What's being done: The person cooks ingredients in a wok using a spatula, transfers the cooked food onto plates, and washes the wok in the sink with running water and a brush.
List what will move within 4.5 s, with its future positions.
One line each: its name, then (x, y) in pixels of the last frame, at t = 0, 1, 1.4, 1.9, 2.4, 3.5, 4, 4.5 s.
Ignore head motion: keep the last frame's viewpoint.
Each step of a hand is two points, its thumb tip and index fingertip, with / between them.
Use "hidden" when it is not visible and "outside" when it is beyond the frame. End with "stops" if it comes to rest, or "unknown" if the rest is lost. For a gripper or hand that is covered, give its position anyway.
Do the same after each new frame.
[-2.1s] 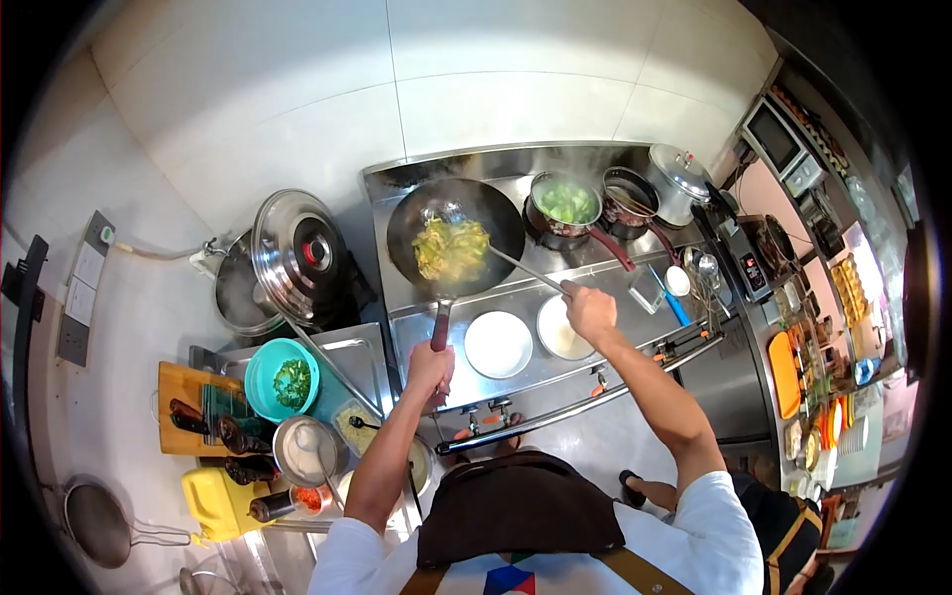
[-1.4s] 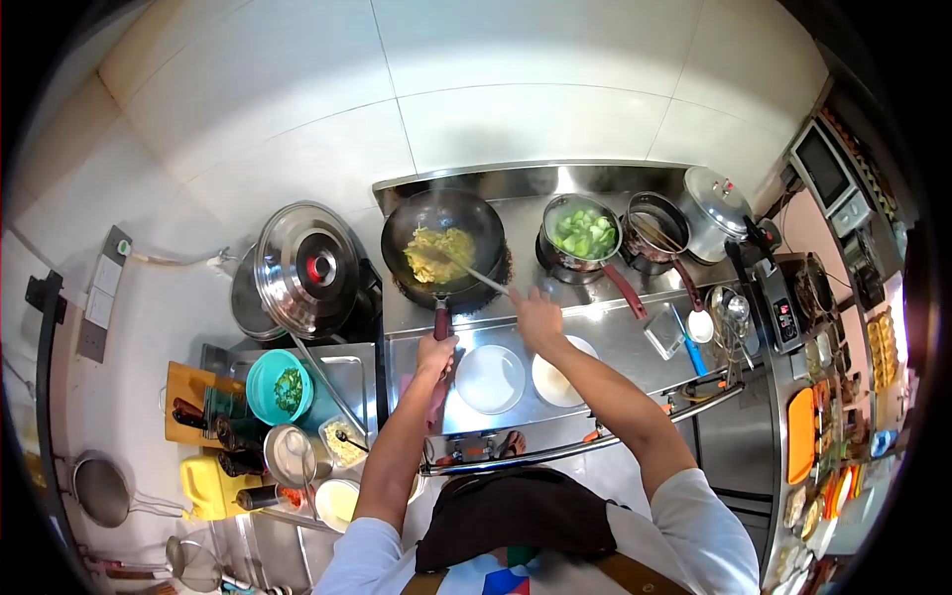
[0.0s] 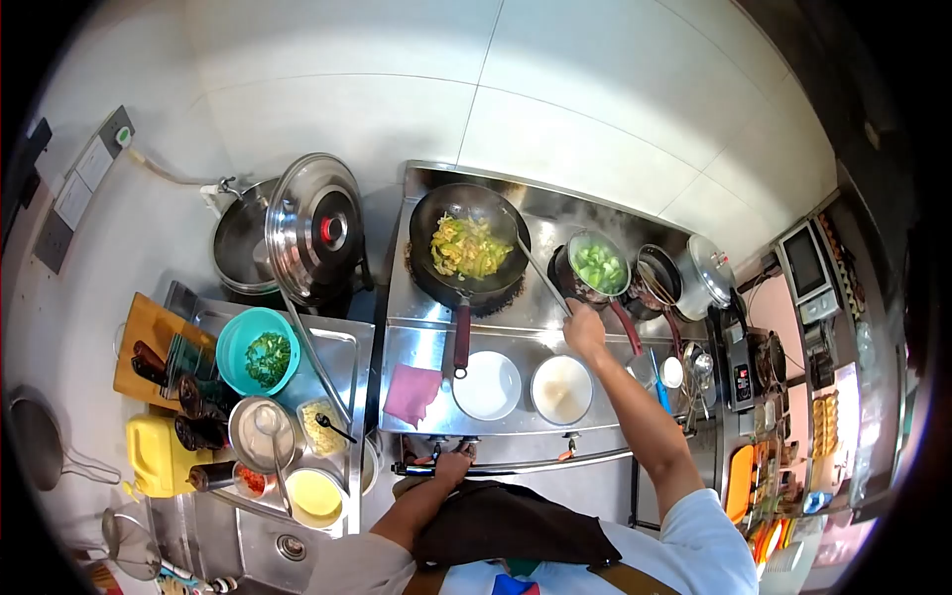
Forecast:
long-handled metal spatula: (535, 265) (513, 273) (511, 277) (504, 277) (510, 273) (532, 246) (498, 264) (534, 280)
long-handled steel ladle: (309, 350) (309, 350) (298, 318) (255, 284) (222, 270) (314, 228) (275, 293) (293, 305)
left hand: (463, 464)/(462, 462) (401, 411)/(397, 409) (346, 381)/(316, 365) (272, 300)/(274, 305) (235, 347)/(235, 333) (306, 315)/(324, 286) (314, 334)/(308, 325) (341, 358)/(314, 342)
right hand: (568, 319)/(568, 302) (543, 323)/(544, 310) (538, 329)/(539, 316) (537, 339)/(538, 324) (532, 328)/(527, 326) (563, 289)/(561, 293) (531, 306)/(523, 286) (596, 294)/(585, 290)

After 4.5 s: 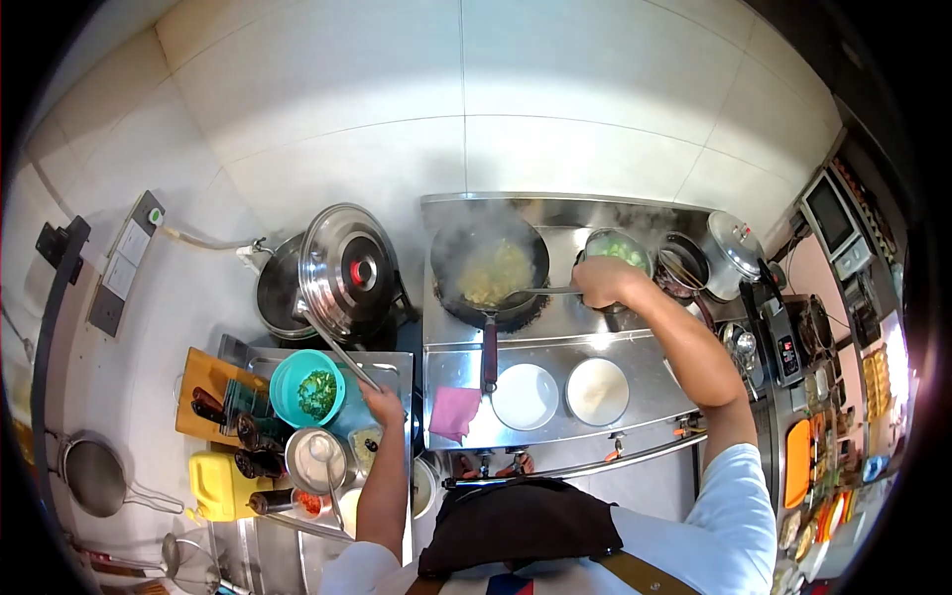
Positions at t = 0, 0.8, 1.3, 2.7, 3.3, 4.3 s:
long-handled metal spatula: (535, 292) (521, 269) (545, 248) (508, 259) (539, 293) (523, 285)
long-handled steel ladle: (333, 344) (336, 352) (346, 367) stops
left hand: (382, 386)/(356, 374) (398, 409)/(369, 390) (490, 354)/(481, 348) stops
right hand: (596, 295)/(587, 292) (570, 244)/(565, 247) (579, 228)/(584, 233) (554, 270)/(544, 260) (584, 325)/(579, 314) (562, 318)/(560, 312)

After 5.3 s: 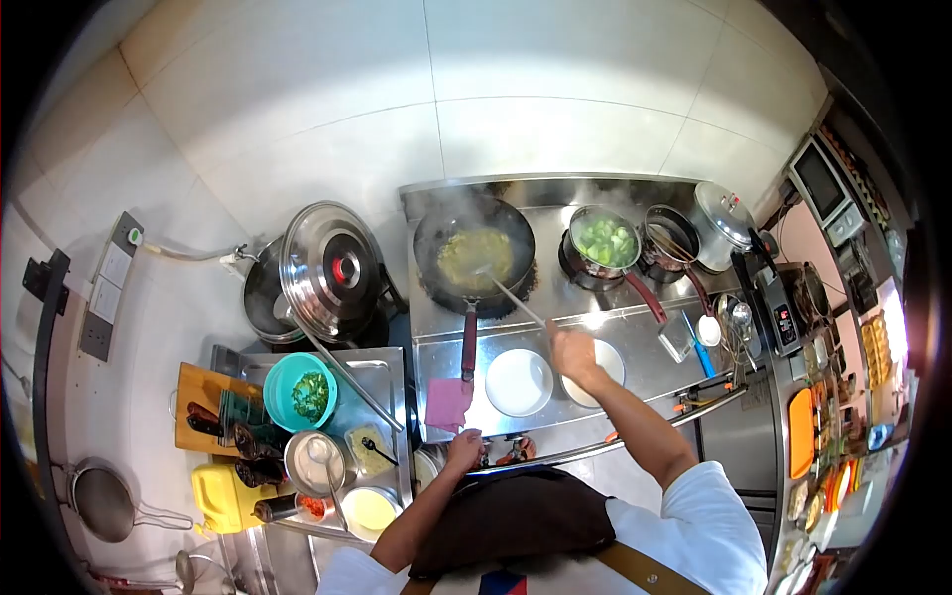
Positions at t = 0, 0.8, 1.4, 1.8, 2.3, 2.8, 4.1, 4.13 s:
black wok with dark red handle: (474, 250) (474, 250) (474, 250) (474, 250) (474, 250) (474, 250) (478, 282) (480, 284)
long-handled metal spatula: (513, 299) (506, 312) (511, 314) (508, 305) (524, 253) (541, 232) (535, 309) (535, 313)
left hand: (481, 437)/(483, 432) (505, 446)/(509, 436) (576, 390)/(579, 385) (513, 463)/(516, 459) (508, 465)/(506, 458) (508, 455)/(502, 453) (475, 402)/(472, 398) (474, 406)/(471, 401)
right hand: (555, 342)/(552, 326) (534, 379)/(539, 360) (533, 373)/(538, 356) (540, 359)/(541, 339) (574, 293)/(577, 281) (579, 221)/(587, 224) (584, 325)/(581, 318) (584, 331)/(581, 323)

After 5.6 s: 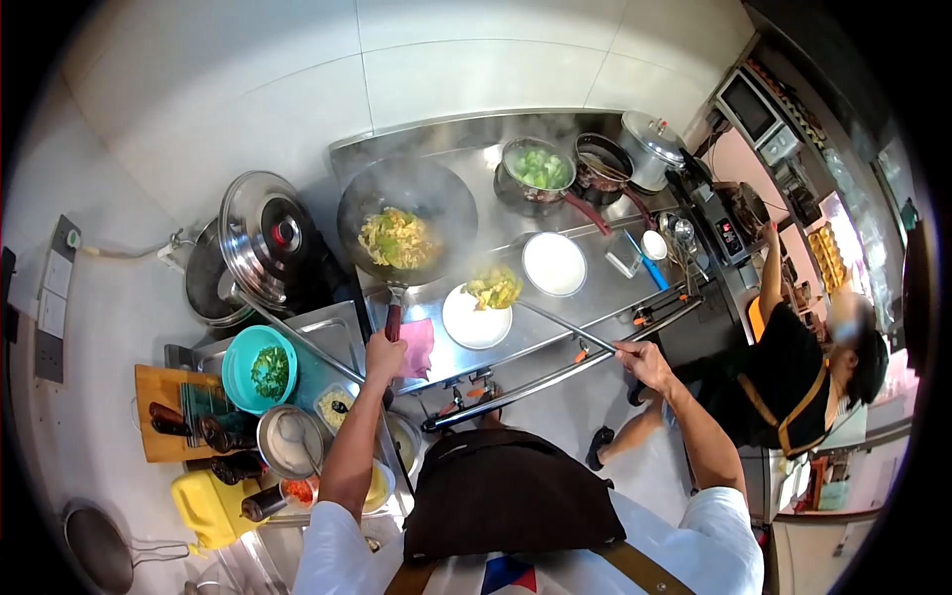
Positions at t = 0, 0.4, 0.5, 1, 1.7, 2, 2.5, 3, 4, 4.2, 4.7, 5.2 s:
black wok with dark red handle: (406, 222) (407, 222) (407, 222) (407, 224) (407, 221) (409, 222) (412, 224) (432, 233) (418, 213) (417, 214) (417, 214) (424, 222)
long-handled metal spatula: (550, 317) (536, 327) (531, 319) (537, 305) (549, 270) (504, 204) (467, 254) (509, 272) (537, 324) (536, 311) (553, 307) (527, 231)
left hand: (400, 344)/(396, 342) (404, 343)/(401, 341) (406, 344)/(405, 342) (406, 345)/(403, 340) (411, 343)/(409, 342) (413, 342)/(408, 341) (422, 348)/(419, 344) (429, 362)/(424, 360) (408, 332)/(406, 334) (410, 333)/(409, 336) (412, 333)/(409, 334) (418, 343)/(414, 341)
right hand: (619, 355)/(614, 346) (591, 340)/(588, 334) (586, 322)/(585, 318) (599, 338)/(595, 323) (619, 310)/(614, 304) (556, 195)/(559, 194) (520, 275)/(520, 271) (572, 301)/(570, 295) (591, 339)/(590, 335) (586, 317)/(590, 315) (612, 344)/(618, 328) (596, 239)/(598, 236)

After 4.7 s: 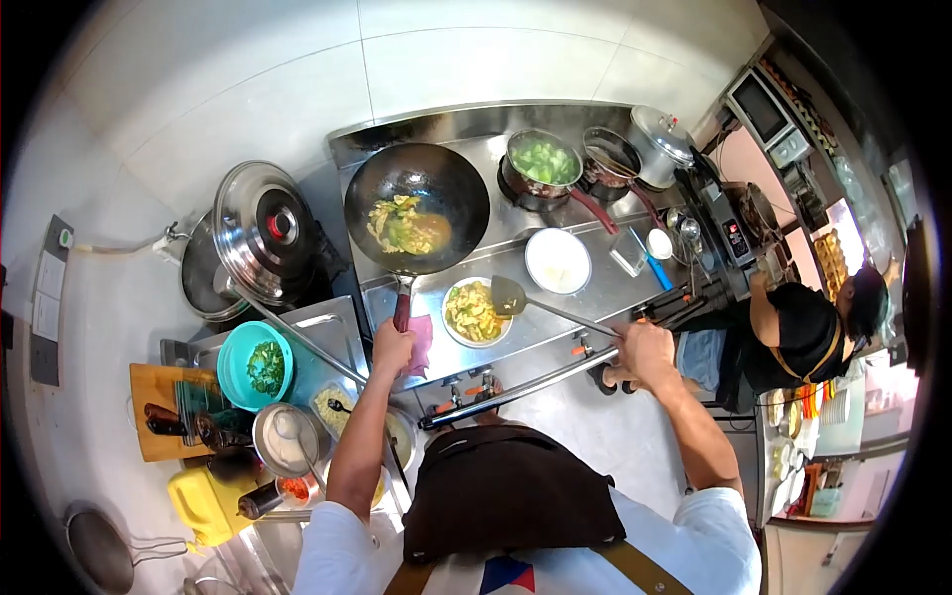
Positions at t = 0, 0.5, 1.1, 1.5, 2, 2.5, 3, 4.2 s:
long-handled metal spatula: (556, 311) (531, 231) (471, 250) (510, 259) (554, 312) (548, 309) (549, 313) (427, 195)
left hand: (409, 333)/(407, 334) (415, 344)/(411, 340) (430, 336)/(424, 342) (427, 348)/(423, 349) (406, 330)/(405, 331) stops
right hand: (615, 351)/(622, 335) (604, 243)/(606, 240) (529, 274)/(529, 269) (574, 287)/(572, 281) (621, 344)/(617, 338) (605, 318)/(612, 319) (608, 347)/(615, 342) (489, 194)/(486, 188)

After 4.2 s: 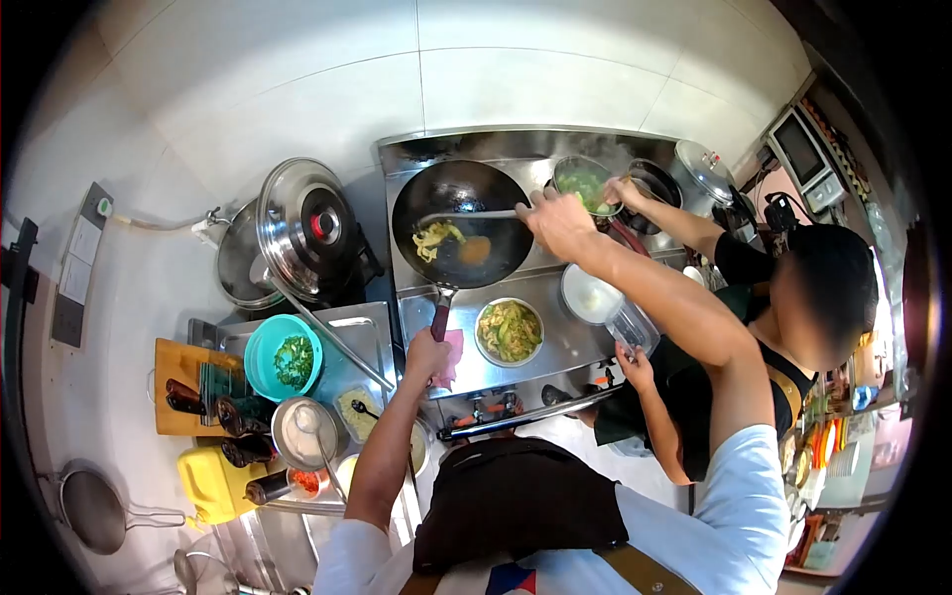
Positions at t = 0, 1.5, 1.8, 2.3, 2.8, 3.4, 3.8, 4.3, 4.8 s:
long-handled metal spatula: (476, 216) (530, 240) (533, 258) (497, 235) (554, 324) (568, 349) (571, 339) (606, 319) (512, 202)
right hand: (536, 221)/(533, 215) (586, 221)/(586, 219) (593, 270)/(594, 268) (542, 280)/(541, 271) (612, 376)/(609, 365) (623, 358)/(627, 350) (633, 349)/(636, 341) (675, 354)/(673, 347) (570, 208)/(569, 206)

